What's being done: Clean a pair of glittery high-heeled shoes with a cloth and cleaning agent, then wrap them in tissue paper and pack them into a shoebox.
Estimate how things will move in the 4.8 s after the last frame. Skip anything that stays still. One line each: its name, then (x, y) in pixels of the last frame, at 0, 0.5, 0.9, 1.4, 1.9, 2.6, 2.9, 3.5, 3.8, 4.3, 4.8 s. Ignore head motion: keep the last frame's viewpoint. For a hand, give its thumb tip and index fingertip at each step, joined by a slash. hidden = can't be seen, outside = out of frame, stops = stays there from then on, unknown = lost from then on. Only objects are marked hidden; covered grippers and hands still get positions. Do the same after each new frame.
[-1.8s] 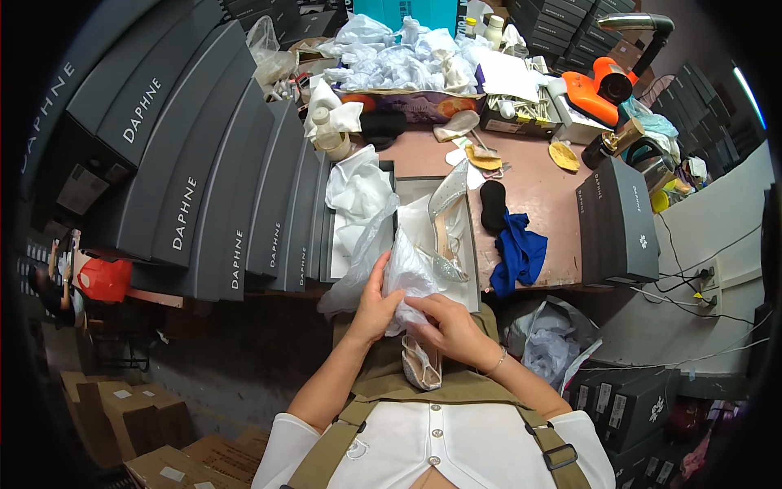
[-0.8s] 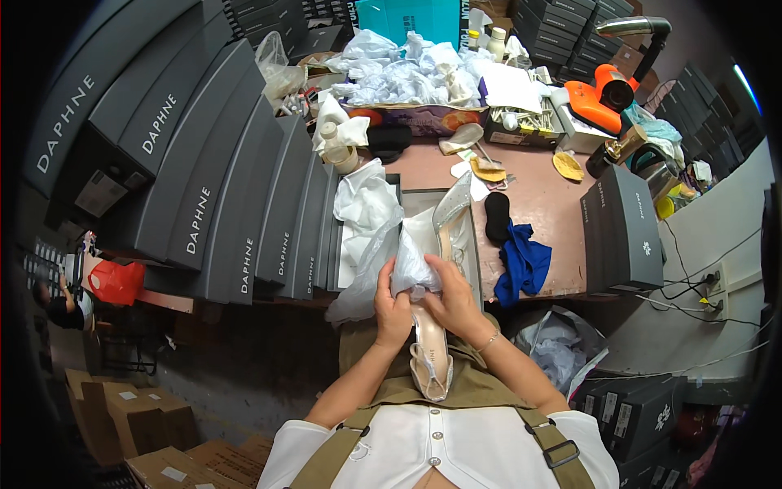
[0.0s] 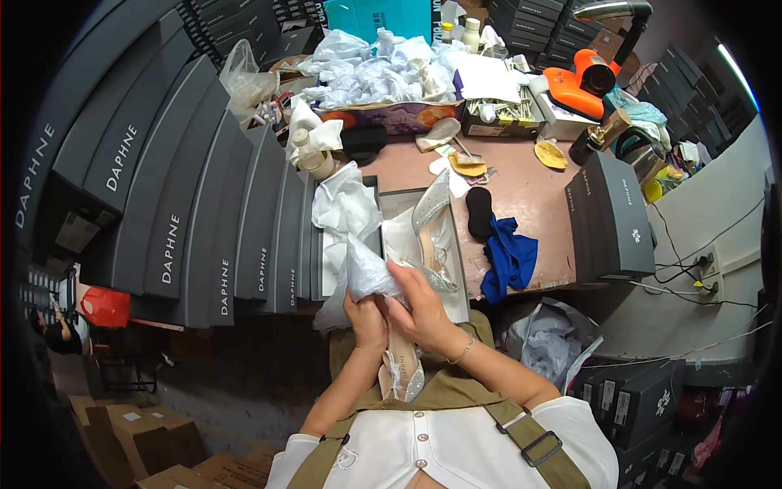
silver glittery high-heeled shoe: (396, 342) (525, 240) (524, 221) (529, 230) (529, 230) (529, 230) (529, 230) (529, 230) (529, 230) (529, 230) (442, 300)
silver glittery high-heeled shoe: (429, 227) (429, 227) (406, 228) (424, 205) (433, 196) (396, 206) stops
white tissue toe wrap: (369, 271) (528, 196) (520, 201) (522, 202) (522, 202) (522, 202) (522, 202) (522, 202) (522, 202) (522, 204) hidden
translucent plastic bag: (335, 306) (335, 306) (335, 306) (357, 271) (349, 189) (279, 231) (432, 306) (431, 287) (437, 252) stops
white fabric shoe bag: (345, 210) (345, 210) (345, 210) (345, 210) (345, 210) (345, 210) (345, 210) (354, 229) (349, 239) (343, 237) (338, 229)
left hand: (370, 285)/(367, 270) (419, 247)/(400, 230) (407, 244)/(409, 239) (349, 278)/(338, 263) (329, 192)/(332, 188) (317, 265)/(314, 247) (421, 308)/(420, 304) (336, 195)/(327, 179) (333, 209)/(328, 206) (301, 228)/(315, 219) (359, 269)/(351, 249)
right hand: (393, 305)/(394, 260) (532, 256)/(536, 235) (524, 246)/(532, 217) (439, 273)/(443, 248) (441, 261)/(447, 237) (419, 282)/(416, 270) (452, 258)/(451, 243) (421, 292)/(422, 291) (523, 262)/(534, 249) (535, 268)/(536, 254) (532, 289)/(476, 287)

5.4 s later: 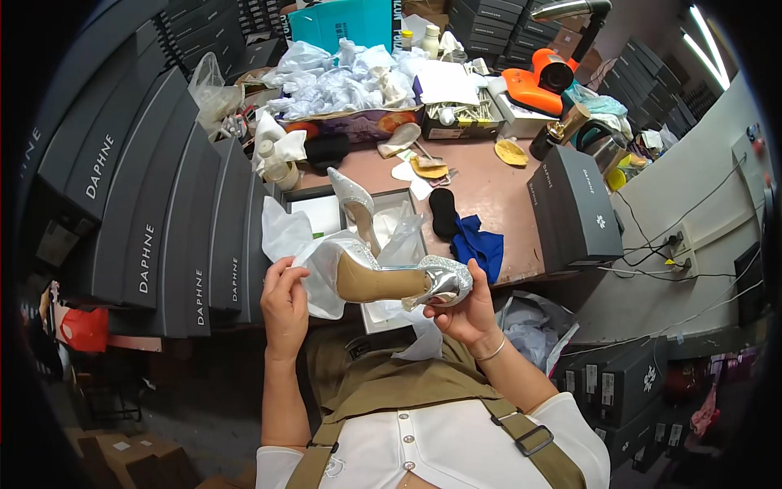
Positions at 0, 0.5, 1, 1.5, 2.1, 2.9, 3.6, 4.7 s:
silver glittery high-heeled shoe: (391, 281) (396, 303) (390, 319) (375, 281) (352, 339) (393, 321) (374, 292) hidden
white fabric shoe bag: (305, 254) (317, 264) (346, 319) (344, 324) (346, 385) (291, 312) (278, 276) (379, 229)
black oval sponge: (442, 214) (442, 214) (445, 213) (382, 312) (361, 302) (433, 238) stops
left hand: (298, 282)/(303, 267) (335, 309)/(329, 284) (395, 338)/(393, 335) (389, 334)/(391, 322) (368, 339)/(368, 332) (363, 334)/(361, 321) (258, 314)/(252, 292) (426, 385)/(428, 368)
right hand: (476, 257)/(427, 266) (465, 266)/(414, 282) (442, 209)/(459, 195) (412, 311)/(389, 293) (394, 326)/(367, 301) (405, 308)/(383, 291) (426, 264)/(387, 278) (419, 282)/(413, 258)

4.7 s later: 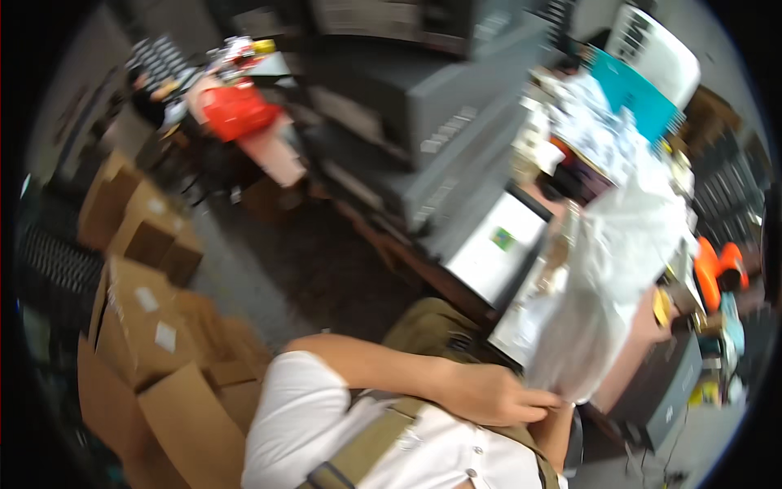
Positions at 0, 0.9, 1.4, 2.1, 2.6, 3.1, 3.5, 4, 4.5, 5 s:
silver glittery high-heeled shoe: (561, 244) (561, 244) (561, 244) (594, 234) (706, 179) (686, 204) (697, 196) stops
translucent plastic bag: (577, 310) (577, 310) (577, 310) (540, 405) (697, 339) (681, 293) (700, 284) stops
white fabric shoe bag: (605, 287) (583, 307) (559, 309) (607, 300) (720, 243) (697, 239) (703, 233) stops
gray shoebox base: (538, 306) (538, 306) (538, 306) (566, 317) (692, 262) (672, 246) (684, 241) stops
gray shoebox lid: (499, 244) (499, 244) (499, 244) (512, 305) (658, 281) (652, 270) hidden hidden hidden hidden
gray shoebox base: hidden hidden hidden hidden hidden hidden outside outside (500, 314) (509, 311)
gray shoebox lid: hidden hidden hidden hidden hidden hidden outside outside (538, 278) (521, 284)
left hand: (510, 417)/(526, 407) (505, 313)/(507, 280) (440, 272)/(437, 285) (471, 331)/(471, 297) (665, 256)/(663, 251) (658, 272)/(651, 265) (534, 327)/(537, 318) (530, 359)/(547, 338) (499, 244)/(522, 253) (484, 274)/(492, 279)
right hand: (571, 343)/(581, 323) (571, 323)/(597, 313) (550, 353)/(549, 357) (589, 369)/(585, 360) (719, 287)/(710, 292) (699, 262)/(696, 271) (731, 221)/(735, 207) unknown

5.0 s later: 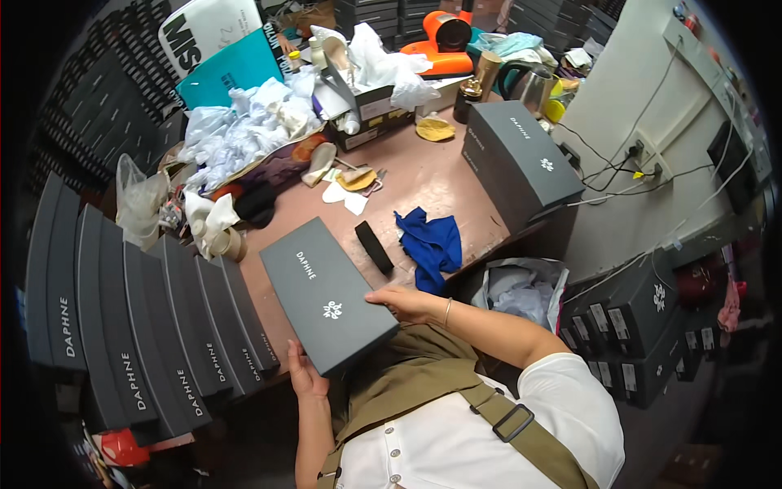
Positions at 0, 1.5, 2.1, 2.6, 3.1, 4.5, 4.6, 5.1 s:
gray shoebox base: (342, 320) (357, 268) stops
gray shoebox lid: (325, 293) (244, 319) stops
silver glittery high-heeled shoe: hidden hidden hidden hidden hidden (393, 295) (394, 284) (335, 352)
white fabric shoe bag: hidden (341, 263) (341, 263) (347, 260) (369, 241) (306, 330) (269, 324) (263, 281)
translucent plastic bag: hidden hidden hidden hidden hidden hidden (355, 299) (290, 311)
small white paper tag: hidden (358, 299) (373, 324) (374, 327) hidden hidden hidden (370, 314)
left hand: (291, 340)/(302, 330) (342, 321)/(316, 295) (369, 342)/(374, 330) (368, 344)/(377, 333) (373, 315)/(376, 300) (229, 344)/(230, 331) (210, 360)/(193, 348) (286, 329)/(327, 312)
right hand: (367, 293)/(373, 309) (372, 302)/(352, 282) (383, 304)/(383, 295) (385, 285)/(381, 284) (393, 230)/(377, 231) (417, 283)/(394, 272) (432, 277)/(420, 257) (381, 378)/(357, 361)

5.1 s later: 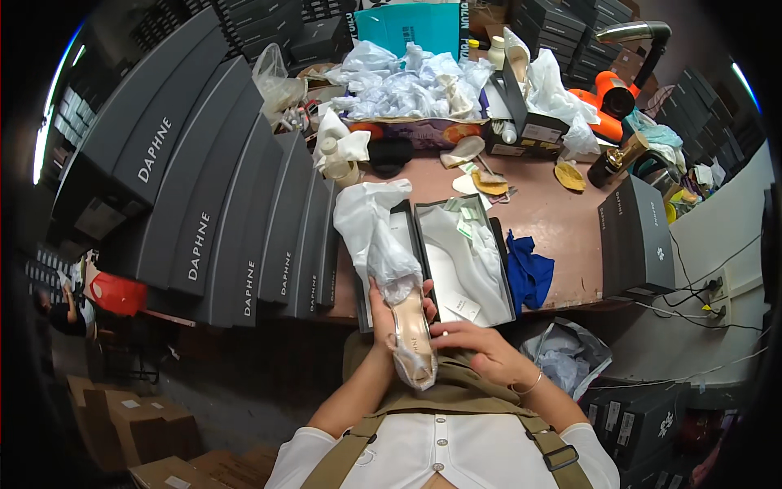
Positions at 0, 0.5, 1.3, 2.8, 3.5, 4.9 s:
silver glittery high-heeled shoe: (409, 324) (412, 345) (454, 343) (402, 332) (390, 341) (397, 329)
translucent plastic bag: (393, 267) (413, 286) (591, 300) (561, 360) stops
left hand: (373, 280)/(424, 285) (382, 302)/(417, 307) (443, 303)/(482, 327) (406, 314)/(425, 330) (402, 334)/(417, 357) (398, 324)/(399, 311)
right hand: (457, 368)/(439, 343) (443, 305)/(429, 302) (614, 340)/(612, 330) (459, 317)/(456, 295) (422, 330)/(429, 277) (473, 346)/(475, 307)

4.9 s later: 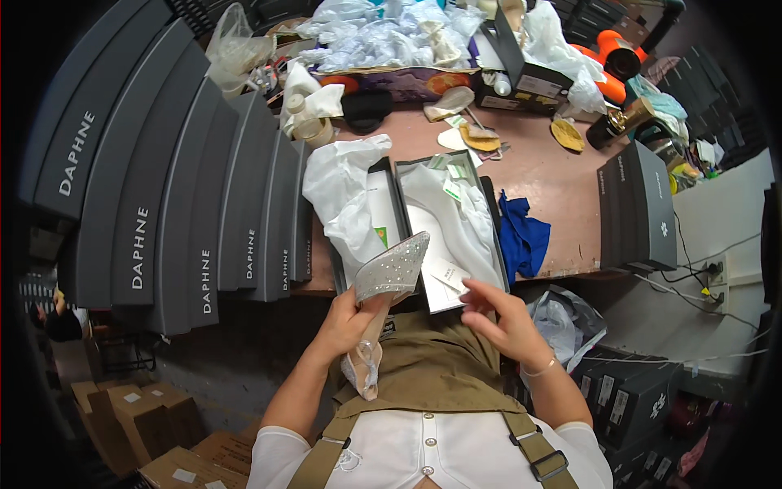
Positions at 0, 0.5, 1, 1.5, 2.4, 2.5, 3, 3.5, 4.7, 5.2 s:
black oval sponge: (490, 198) (490, 198) (490, 198) (490, 198) (490, 198) (490, 198) (490, 198) (515, 194) (482, 247) (546, 175)
silver glittery high-heeled shoe: (379, 306) (390, 306) (378, 308) (369, 323) (353, 301) (360, 302) (370, 290) (360, 226) (350, 219) (344, 222)
left hand: (379, 301)/(380, 285) (380, 311)/(388, 281) (372, 320)/(380, 299) (380, 310)/(389, 319) (379, 265)/(410, 261) (386, 267)/(422, 274) (378, 303)/(390, 278) (377, 207)/(389, 201) (360, 217)/(369, 221) (456, 243)/(464, 202)
right hand: (464, 327)/(466, 281) (437, 291)/(432, 257) (426, 297)/(423, 274) (422, 297)/(419, 272) (408, 329)/(406, 319) (408, 328)/(406, 319) (426, 309)/(417, 299) (515, 201)/(515, 192) (498, 266)/(489, 243) (454, 211)/(450, 192)

